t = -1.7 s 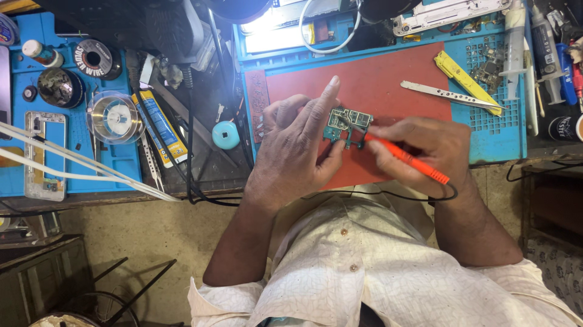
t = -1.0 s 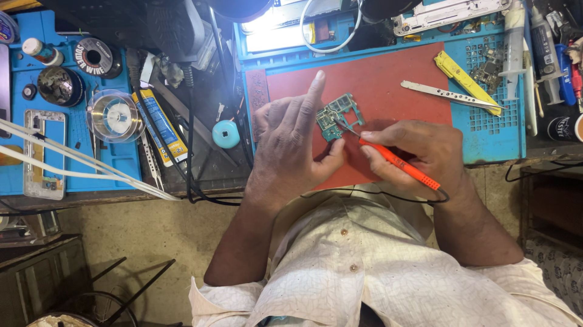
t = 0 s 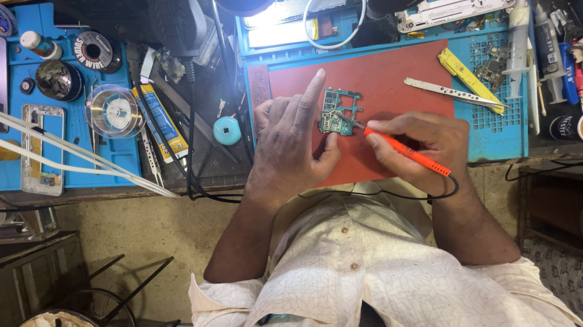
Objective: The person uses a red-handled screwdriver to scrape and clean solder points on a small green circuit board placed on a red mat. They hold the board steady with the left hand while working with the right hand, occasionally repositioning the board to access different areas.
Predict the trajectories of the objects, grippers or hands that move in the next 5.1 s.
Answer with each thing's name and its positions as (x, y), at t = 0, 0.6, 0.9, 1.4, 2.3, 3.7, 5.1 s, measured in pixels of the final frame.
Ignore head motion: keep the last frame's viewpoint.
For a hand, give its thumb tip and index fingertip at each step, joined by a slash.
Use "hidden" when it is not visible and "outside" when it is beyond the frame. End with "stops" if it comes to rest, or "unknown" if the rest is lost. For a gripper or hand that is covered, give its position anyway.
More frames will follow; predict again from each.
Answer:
left hand: (333, 138)/(319, 71) (324, 139)/(321, 71) (323, 140)/(320, 73) (325, 141)/(319, 73) (332, 139)/(314, 69) (347, 135)/(314, 67) (343, 134)/(313, 67)

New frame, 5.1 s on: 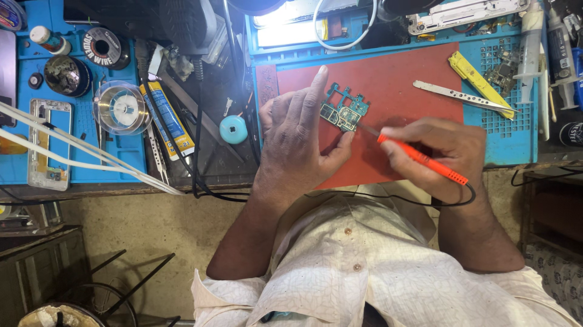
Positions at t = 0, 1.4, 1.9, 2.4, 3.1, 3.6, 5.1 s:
red-handled soldering iron: (422, 159) (420, 157) (420, 163) (427, 164) (420, 162) (437, 151) (404, 170)
teal desoldering wick spool: (233, 130) (241, 134) (212, 148) hidden hidden hidden (314, 146)
left hand: (351, 135)/(323, 68) (250, 143)/(238, 110) (225, 142)/(204, 115) (316, 151)/(329, 139) (371, 170)/(369, 159) (341, 136)/(340, 131) (332, 129)/(332, 123)
right hand: (391, 144)/(390, 129) (390, 142)/(392, 126) (389, 145)/(390, 130) (394, 144)/(394, 130) (383, 151)/(386, 141) (426, 137)/(415, 112) (377, 154)/(376, 141)

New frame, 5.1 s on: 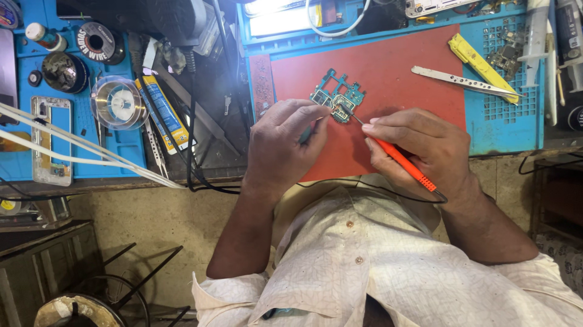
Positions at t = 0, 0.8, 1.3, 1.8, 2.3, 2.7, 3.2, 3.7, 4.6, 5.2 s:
red-handled soldering iron: (398, 158) (393, 156) (398, 154) (399, 158) (399, 156) (396, 154) (400, 150) (402, 153) (406, 160) (412, 161)
left hand: (324, 117)/(324, 111) (319, 120)/(323, 106) (315, 122)/(321, 102) (317, 123)/(322, 102) (318, 121)/(322, 102) (319, 123)/(323, 97) (320, 124)/(322, 97) (319, 124)/(323, 98) (331, 127)/(326, 97) (333, 130)/(327, 99)
right hand: (371, 142)/(368, 128) (371, 138)/(367, 127) (371, 137)/(369, 123) (370, 140)/(366, 128) (370, 139)/(367, 126) (369, 135)/(365, 122) (370, 136)/(365, 121) (373, 136)/(369, 123) (379, 142)/(376, 128) (383, 141)/(380, 129)

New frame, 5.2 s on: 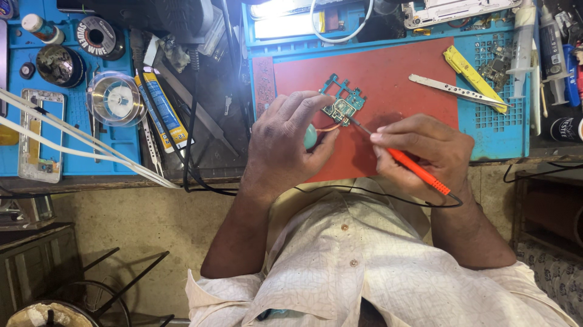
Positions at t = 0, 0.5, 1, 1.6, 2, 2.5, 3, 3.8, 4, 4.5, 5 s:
red-handled soldering iron: (410, 163) (412, 161) (409, 162) (407, 157) (406, 155) (402, 159) (404, 152) (403, 153) (402, 154) (403, 149) (398, 154)
right hand: (382, 144)/(380, 133) (382, 146)/(379, 135) (381, 145)/(377, 133) (378, 145)/(375, 130) (376, 144)/(374, 129) (375, 144)/(371, 128) (373, 142)/(369, 126) stops

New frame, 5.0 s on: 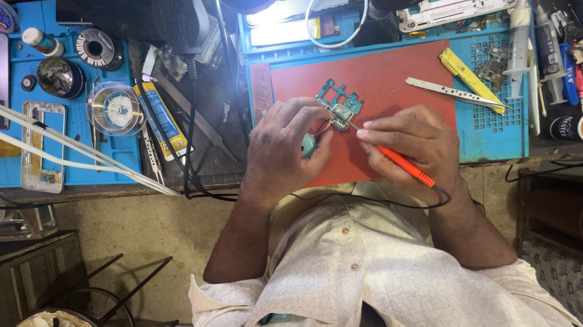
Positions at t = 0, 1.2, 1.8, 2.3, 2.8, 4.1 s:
red-handled soldering iron: (396, 159) (403, 164) (403, 166) (407, 150) stops
right hand: (370, 145)/(366, 129) (378, 148)/(373, 135) (378, 150)/(371, 136) (381, 140)/(374, 129) (377, 132)/(375, 127) (376, 142)/(371, 127)

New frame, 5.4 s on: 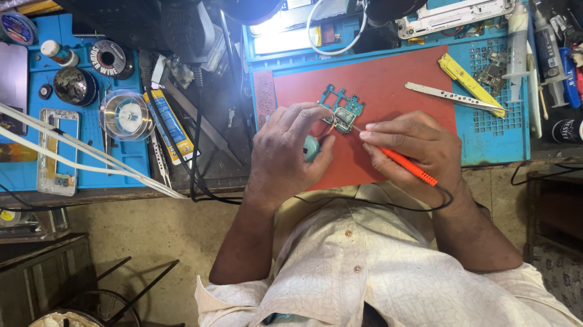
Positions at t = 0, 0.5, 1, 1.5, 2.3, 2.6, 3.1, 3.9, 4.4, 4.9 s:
red-handled soldering iron: (400, 160) (401, 156) (406, 162) (408, 166) (410, 168) (414, 165) (409, 169) (408, 164) (409, 159) (405, 160)
left hand: (331, 140)/(327, 114) (331, 140)/(327, 115) (332, 139)/(327, 114) (332, 140)/(327, 114) (332, 140)/(327, 115) (332, 140)/(327, 115) (333, 140)/(327, 115) (333, 140)/(327, 115) (333, 136)/(307, 113) (308, 118)/(309, 107)
right hand: (373, 150)/(368, 132) (374, 150)/(369, 132) (377, 150)/(374, 135) (381, 152)/(377, 140) (384, 154)/(380, 141) (383, 153)/(381, 141) (384, 152)/(379, 140) (381, 149)/(377, 136) (379, 148)/(374, 133) (376, 149)/(372, 135)

